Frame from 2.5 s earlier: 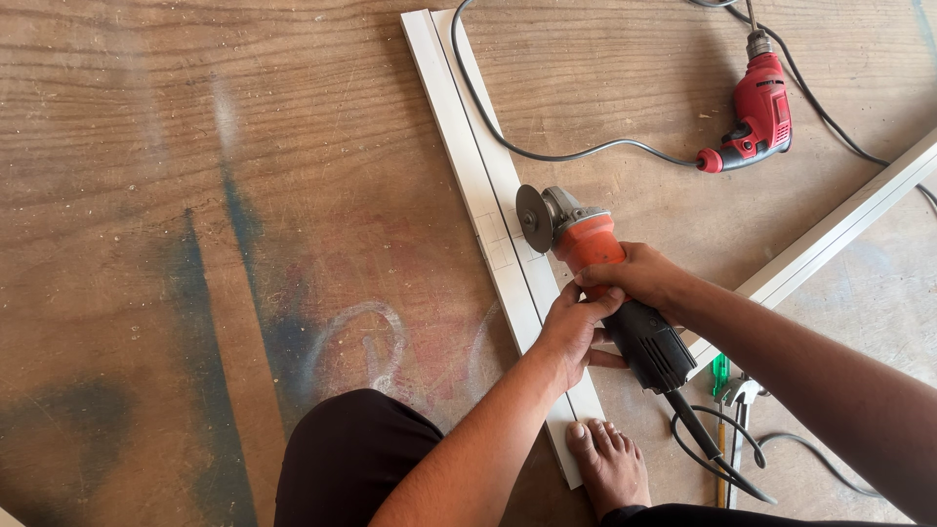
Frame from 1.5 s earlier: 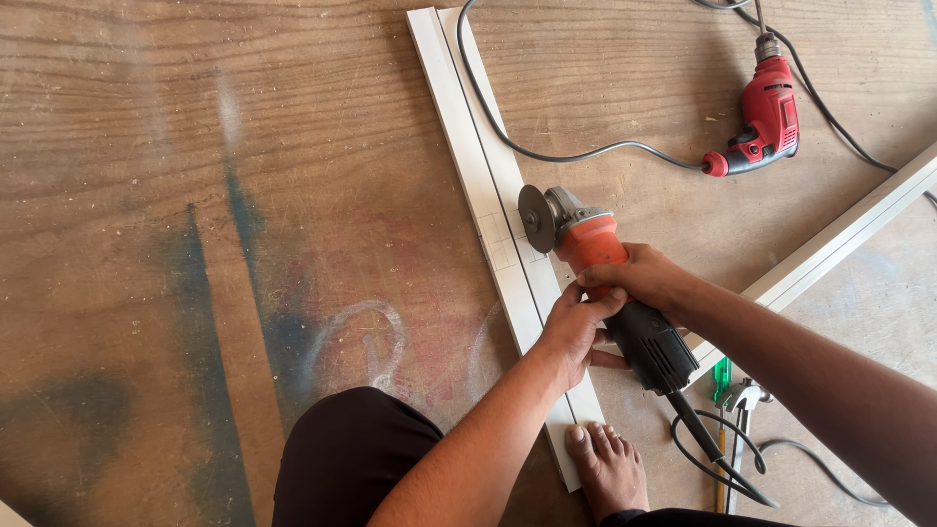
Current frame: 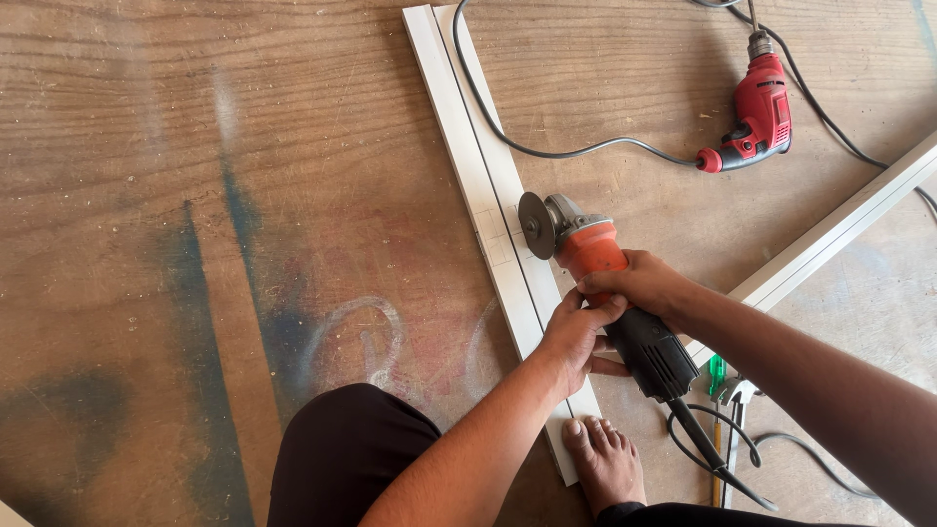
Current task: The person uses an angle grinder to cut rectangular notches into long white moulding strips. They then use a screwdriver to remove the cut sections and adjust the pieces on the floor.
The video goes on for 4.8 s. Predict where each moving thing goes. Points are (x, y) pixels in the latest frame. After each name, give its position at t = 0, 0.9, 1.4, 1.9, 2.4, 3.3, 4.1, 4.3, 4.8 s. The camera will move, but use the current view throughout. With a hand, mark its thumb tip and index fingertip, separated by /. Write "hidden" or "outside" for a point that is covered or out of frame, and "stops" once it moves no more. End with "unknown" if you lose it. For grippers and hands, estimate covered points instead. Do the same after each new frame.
orange and black angle grinder: (606, 285) (605, 292) (614, 280) (577, 284) (566, 282) stops
left hand: (623, 295)/(601, 282) (627, 303)/(607, 287) (623, 290)/(609, 273) (611, 282)/(570, 278) (600, 274)/(557, 279) stops

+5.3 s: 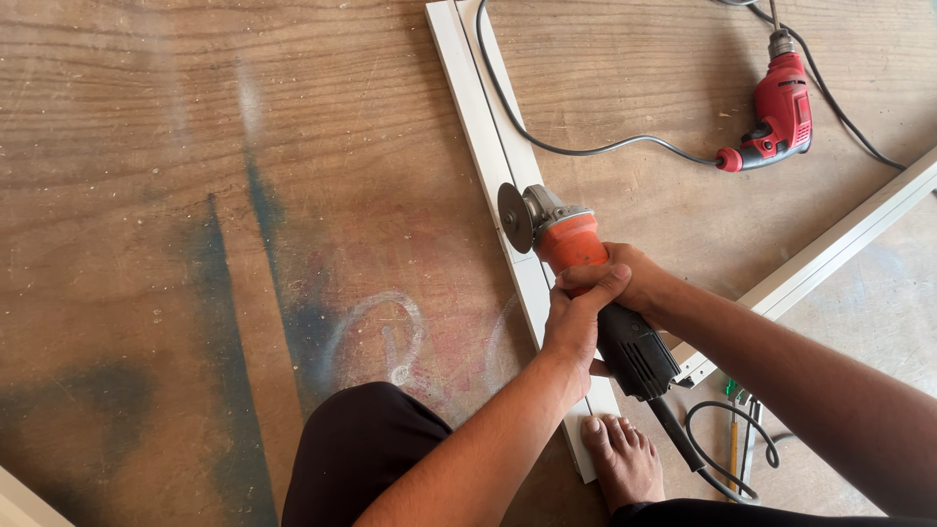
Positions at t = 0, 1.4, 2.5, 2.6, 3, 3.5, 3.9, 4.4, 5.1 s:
orange and black angle grinder: (587, 280) (588, 280) (585, 280) (585, 280) (586, 284) (587, 289) (588, 291) (588, 292) (607, 290)
left hand: (624, 268)/(584, 278) (625, 270)/(582, 275) (620, 266)/(582, 275) (618, 267)/(583, 276) (622, 273)/(584, 280) (623, 276)/(586, 284) (624, 279)/(585, 287) (625, 280)/(588, 287) (645, 288)/(601, 291)
right hand: (601, 448)/(590, 418) (567, 295)/(575, 286) (562, 277)/(567, 276) (563, 279)/(569, 276) (564, 282)/(568, 280) (564, 287)/(570, 285) (566, 289)/(571, 288) (568, 295)/(572, 296) (595, 451)/(586, 416)

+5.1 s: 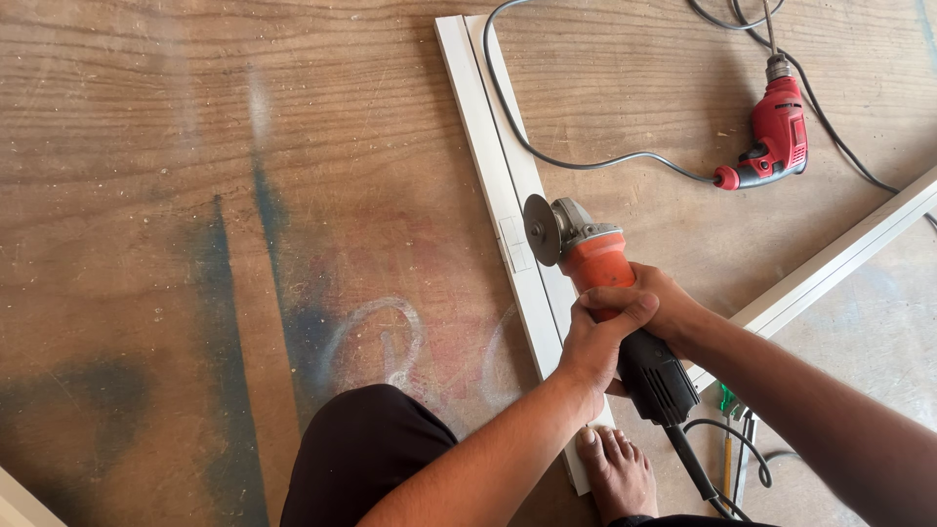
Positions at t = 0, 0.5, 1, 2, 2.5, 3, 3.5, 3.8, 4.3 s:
right hand: (594, 459)/(586, 424) (592, 462)/(584, 432) (587, 423)/(584, 388) (583, 296)/(587, 290) stops

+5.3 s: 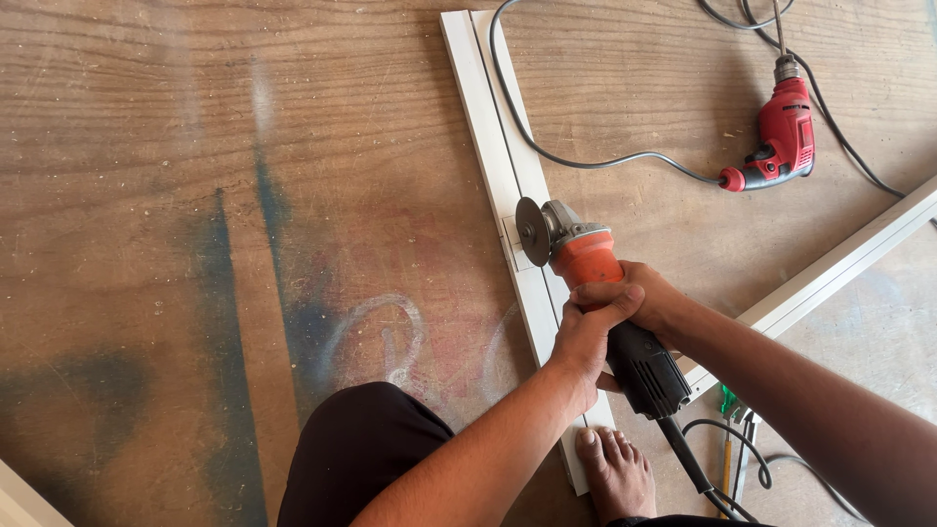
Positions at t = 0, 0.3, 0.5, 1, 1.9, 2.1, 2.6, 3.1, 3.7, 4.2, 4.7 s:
orange and black angle grinder: (602, 296) (602, 296) (601, 295) (600, 295) (599, 293) (599, 294) (601, 298) (603, 302) (604, 308) (610, 316) (742, 364)
white moulding strip with rectangular notch: (520, 253) (520, 253) (520, 253) (520, 253) (520, 253) (520, 253) (520, 253) (520, 253) (520, 253) (520, 253) (498, 275)
white moulding strip with rectangular notch: (549, 249) (549, 249) (549, 249) (549, 249) (549, 249) (549, 249) (549, 249) (549, 249) (549, 249) (549, 249) (529, 271)
left hand: (637, 289)/(600, 291) (638, 288)/(600, 293) (636, 288)/(600, 291) (635, 287)/(597, 292) (635, 284)/(597, 291) (637, 286)/(599, 291) (639, 290)/(596, 295) (639, 293)/(599, 300) (639, 300)/(595, 304) (654, 326)/(604, 317) (561, 310)/(475, 279)
right hand: (591, 459)/(582, 428) (590, 462)/(586, 433) (590, 462)/(586, 431) (590, 462)/(587, 431) (591, 461)/(586, 430) (591, 461)/(586, 431) (589, 461)/(582, 427) (592, 459)/(584, 430) (592, 461)/(583, 426) (589, 464)/(581, 435) (698, 385)/(684, 377)

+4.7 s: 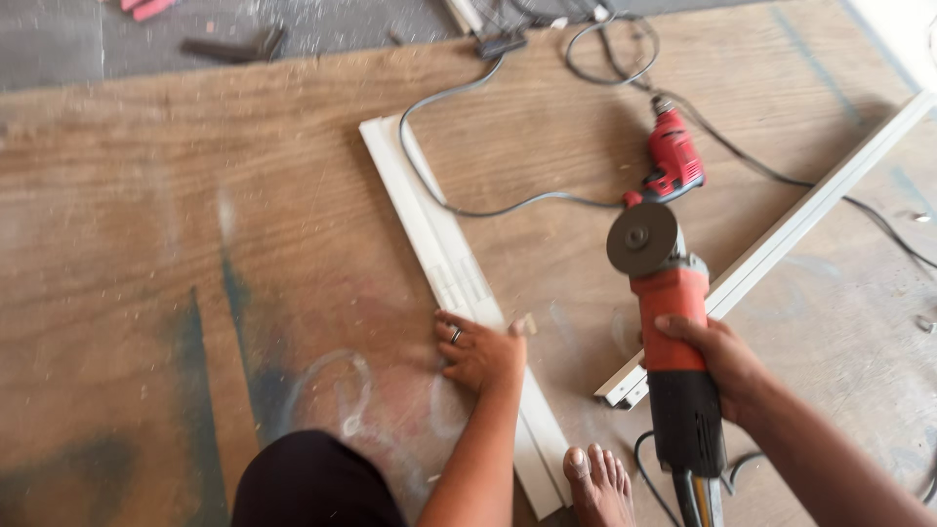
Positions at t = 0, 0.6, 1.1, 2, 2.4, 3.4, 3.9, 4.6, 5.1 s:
orange and black angle grinder: (675, 337) (763, 378) (798, 361) (686, 369) (686, 370) (680, 379) stops
white moulding strip with rectangular notch: (452, 305) (324, 271) (469, 318) (480, 293) stops
white moulding strip with rectangular notch: (477, 296) (352, 271) (483, 342) (500, 317) (531, 336) (557, 336) stops
left hand: (516, 324)/(437, 312) (377, 311)/(296, 289) (437, 381)/(439, 305) (471, 352)/(444, 311) (503, 368)/(478, 336) (525, 371)/(502, 340) stops
right hand: (640, 362)/(636, 361) (755, 353)/(731, 362) (795, 341)/(762, 350) (666, 361)/(669, 355) (663, 364)/(663, 355) (659, 379)/(667, 365) stops

